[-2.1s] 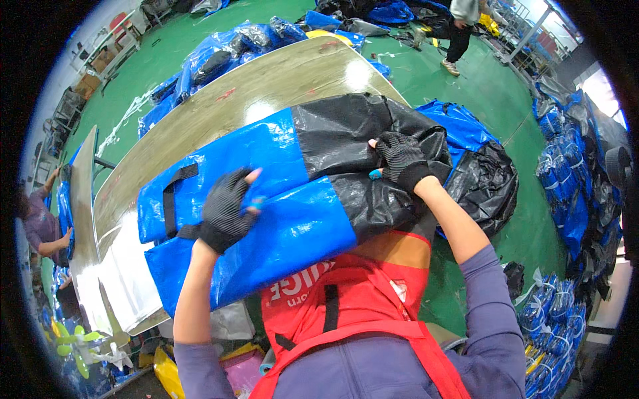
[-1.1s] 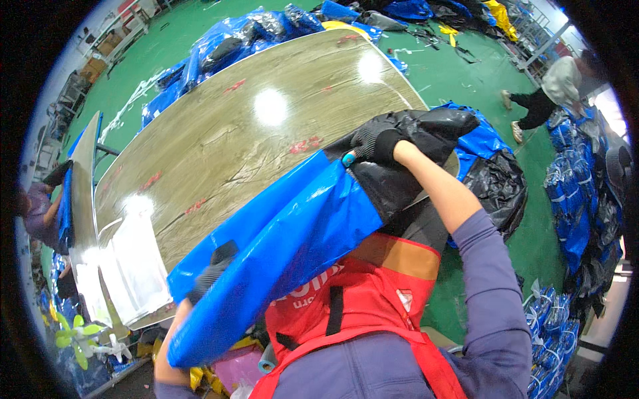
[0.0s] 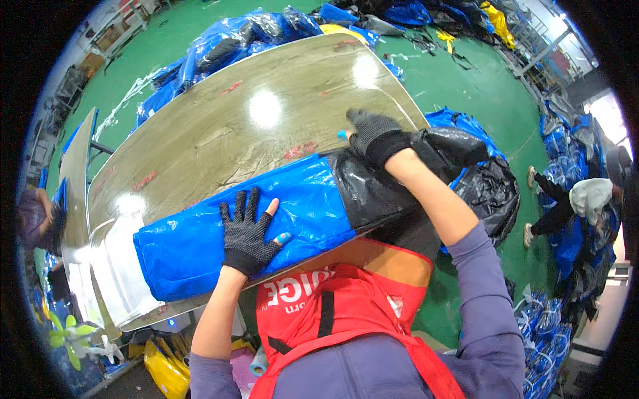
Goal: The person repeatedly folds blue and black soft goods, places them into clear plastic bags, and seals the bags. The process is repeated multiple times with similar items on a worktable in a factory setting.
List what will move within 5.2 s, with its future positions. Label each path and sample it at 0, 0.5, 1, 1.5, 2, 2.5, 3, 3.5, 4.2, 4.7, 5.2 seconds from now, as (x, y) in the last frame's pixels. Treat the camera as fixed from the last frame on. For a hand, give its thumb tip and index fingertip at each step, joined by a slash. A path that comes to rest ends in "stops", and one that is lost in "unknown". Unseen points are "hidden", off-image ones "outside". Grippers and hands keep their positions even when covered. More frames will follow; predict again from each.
blue and black tarp bag: (305, 207) (313, 199) (311, 202) (298, 206) (261, 231) (258, 224) (249, 229) (307, 196) (311, 194) (304, 255) (313, 214)
left hand: (289, 237)/(277, 201) (367, 207)/(349, 166) (381, 209)/(366, 160) (382, 197)/(363, 162) (305, 249)/(297, 200) (255, 247)/(232, 208) (147, 268)/(145, 262) (307, 239)/(298, 178) (317, 202)/(309, 158) (289, 200)/(293, 181) (232, 252)/(229, 250)
right hand: (346, 133)/(352, 117) (402, 151)/(403, 134) (468, 168)/(481, 169) (407, 181)/(409, 159) (303, 225)/(297, 194) (272, 227)/(278, 182) (244, 231)/(242, 200) (268, 245)/(255, 226) (317, 264)/(309, 244) (355, 250)/(339, 244) (354, 223)/(346, 212)

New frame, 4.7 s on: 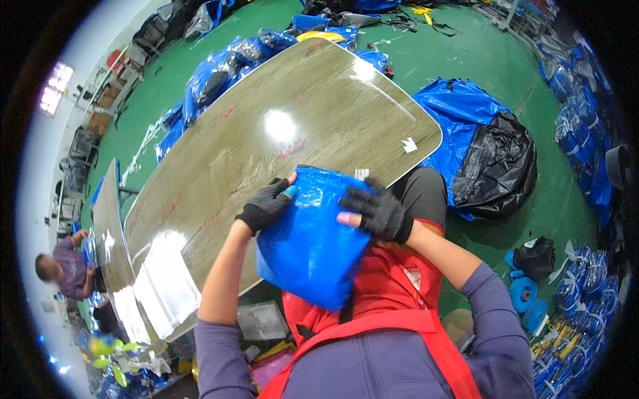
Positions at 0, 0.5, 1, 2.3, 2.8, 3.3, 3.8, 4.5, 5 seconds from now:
blue and black tarp bag: (312, 237) (316, 201) (334, 195) (312, 277) (300, 276) (295, 273) (296, 273) (308, 276) (325, 275)
clear plastic packaging bag: hidden (161, 288) (170, 286) (231, 209) (240, 204) (233, 212) (235, 205) (265, 193) (276, 188)
left hand: (290, 192)/(294, 177) (255, 250)/(253, 251) (173, 275)/(171, 275) (275, 259)/(266, 246) (243, 260)/(245, 249) (247, 256)/(227, 242) (247, 251)/(227, 234) (272, 273)/(267, 261) (303, 288)/(297, 277)
right hand: (357, 225)/(337, 219) (350, 199)/(347, 193) (367, 194)/(369, 186) (307, 225)/(314, 216) (311, 230)/(308, 218) (312, 208)/(308, 207) (313, 215)/(318, 210) (350, 222)/(347, 211) (354, 267)/(360, 257)

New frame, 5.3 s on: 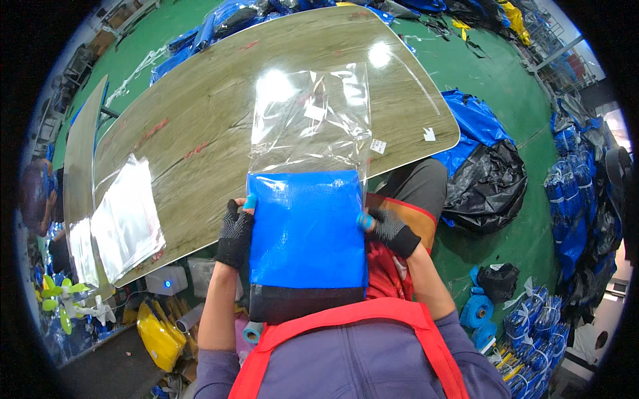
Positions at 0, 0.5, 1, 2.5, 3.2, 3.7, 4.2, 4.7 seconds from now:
blue and black tarp bag: (307, 242) (313, 237) (310, 250) (323, 251) (316, 248) (326, 247) (313, 247) (331, 247)
clear plastic packaging bag: (310, 135) (309, 134) (304, 163) (317, 197) (313, 202) (319, 221) (311, 235) (332, 242)
left hand: (241, 208)/(244, 205) (248, 201)/(243, 182) (263, 243)/(258, 230) (289, 307)/(285, 273) (274, 251)/(273, 231) (279, 257)/(277, 228) (268, 230)/(270, 214) (253, 248)/(257, 217)
right hand: (353, 226)/(348, 222) (356, 207)/(352, 199) (353, 230)/(347, 233) (363, 285)/(355, 271) (355, 239)/(350, 223) (364, 228)/(350, 219) (354, 221)/(344, 207) (387, 175)/(360, 162)

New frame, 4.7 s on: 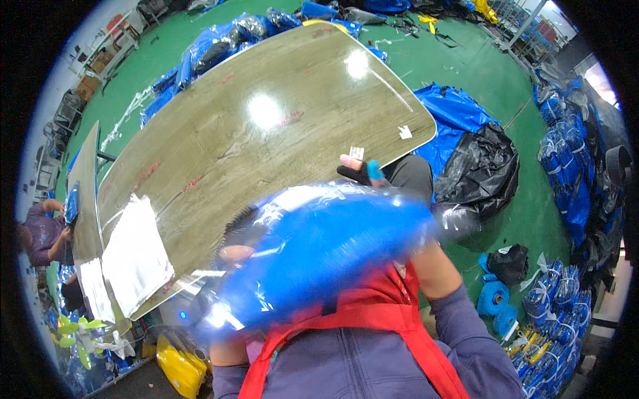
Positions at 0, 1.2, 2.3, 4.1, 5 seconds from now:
blue and black tarp bag: (324, 254) (313, 243) stops
clear plastic packaging bag: (324, 249) (317, 255) (319, 247) (314, 231) (315, 232)
left hand: (252, 264)/(253, 236) (267, 231)/(247, 206) (268, 215)/(264, 197) (217, 169)/(230, 162) (224, 165)/(235, 165)
right hand: (367, 178)/(342, 171) (345, 201)/(337, 180) (343, 189)/(337, 177) (337, 123)/(331, 124) (383, 42)/(385, 47)

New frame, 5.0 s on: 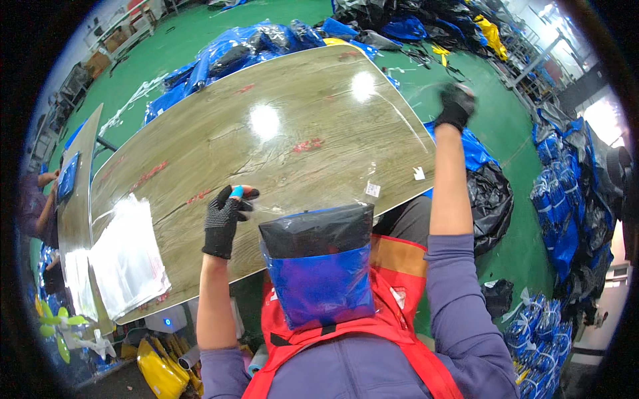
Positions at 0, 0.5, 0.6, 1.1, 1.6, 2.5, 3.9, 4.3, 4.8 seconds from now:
blue and black tarp bag: (319, 267) (316, 265) (316, 270) (302, 269) (279, 40) hidden hidden hidden hidden
clear plastic packaging bag: (319, 259) (315, 259) (315, 265) (301, 262) (279, 40) hidden hidden hidden hidden
blue and black tarp bag: (479, 185) (479, 185) (479, 185) (479, 185) (455, 187) (372, 196) (301, 176) (310, 179) (325, 201)
left hand: (239, 185)/(250, 186) (242, 245)/(256, 233) (244, 261)/(254, 251) (244, 237)/(236, 217) (206, 151)/(219, 141) (167, 171)/(174, 160) (392, 247)/(403, 223) (398, 240)/(406, 208) (190, 301)/(170, 290)
right hand: (414, 82)/(414, 87) (384, 217)/(371, 210) (392, 239)/(378, 228) (433, 211)/(442, 201) (408, 208)/(408, 207) (355, 285)/(340, 274) (402, 71)/(406, 72) (426, 165)/(442, 182) (477, 165)/(476, 171)

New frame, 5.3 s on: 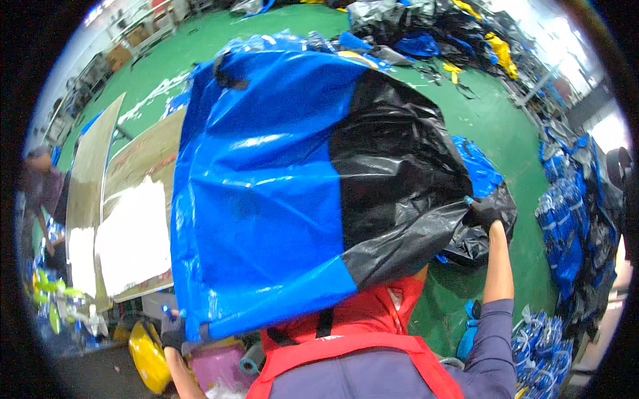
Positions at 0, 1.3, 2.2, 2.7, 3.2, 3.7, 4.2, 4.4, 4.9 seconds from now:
blue and black tarp bag: (319, 190) (314, 167) (313, 173) (321, 178) (328, 209) (332, 210) (326, 207) (325, 197) (315, 183)
left hand: (182, 314)/(179, 312) (165, 94)/(165, 89) (313, 214)/(308, 179) (350, 223)/(361, 194) (257, 161)/(251, 142) (218, 174)/(211, 153) (335, 204)/(347, 180) (323, 179)/(327, 157) (366, 213)/(374, 189)
right hand: (467, 196)/(471, 197) (384, 149)/(388, 117) (414, 75)/(421, 67) (392, 83)/(399, 59) (387, 184)/(371, 180) (381, 156)/(375, 130) (383, 175)/(385, 147) (412, 253)/(406, 233) (378, 179)/(383, 176)

